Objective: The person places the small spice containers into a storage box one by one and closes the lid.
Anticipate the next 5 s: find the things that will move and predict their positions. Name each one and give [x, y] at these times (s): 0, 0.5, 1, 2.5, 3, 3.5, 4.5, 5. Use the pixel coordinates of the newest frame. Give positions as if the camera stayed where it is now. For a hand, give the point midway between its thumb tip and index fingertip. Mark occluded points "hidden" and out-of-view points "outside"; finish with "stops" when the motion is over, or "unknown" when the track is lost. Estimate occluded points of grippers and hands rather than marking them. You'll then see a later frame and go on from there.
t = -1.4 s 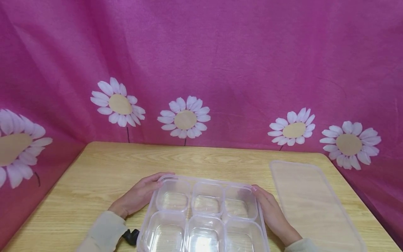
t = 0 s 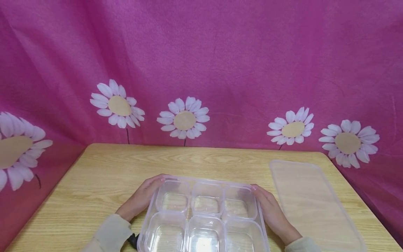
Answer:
translucent plastic storage box lid: [312, 204] [312, 204] [312, 204] [312, 204] [309, 201] [308, 200] stops
right hand: [249, 185] [252, 179] [263, 178] [278, 198] [279, 199] [279, 199] [278, 200] [280, 196]

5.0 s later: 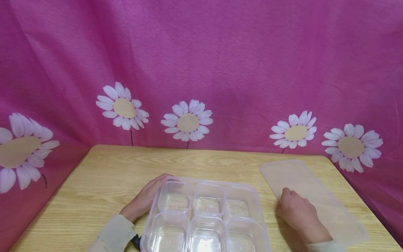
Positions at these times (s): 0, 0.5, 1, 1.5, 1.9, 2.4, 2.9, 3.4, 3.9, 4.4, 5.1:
translucent plastic storage box lid: [310, 200] [306, 200] [299, 192] [292, 184] [281, 181] [259, 185] [238, 195] [223, 199] [216, 189] [213, 191] [216, 197]
left hand: [177, 176] [177, 176] [177, 176] [177, 176] [175, 175] [174, 168] [182, 172] [181, 173] [175, 168] [171, 166] [171, 169]
right hand: [283, 199] [281, 199] [279, 199] [277, 199] [270, 203] [255, 213] [245, 228] [225, 242] [230, 225] [260, 184] [266, 175]

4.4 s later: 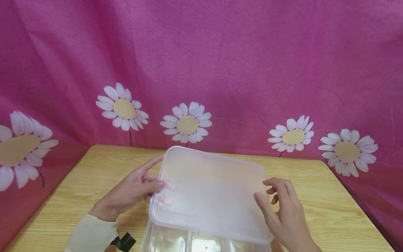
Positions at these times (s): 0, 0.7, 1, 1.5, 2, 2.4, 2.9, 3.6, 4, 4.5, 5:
translucent plastic storage box lid: [212, 193] [214, 198] [212, 202] [211, 206] [210, 211] [208, 213] [208, 216] stops
left hand: [170, 167] [170, 170] [170, 174] [170, 175] [170, 182] [169, 186] [167, 190] stops
right hand: [259, 186] [264, 178] [260, 181] [258, 183] [256, 185] [254, 185] [253, 187] [253, 189] [253, 190] stops

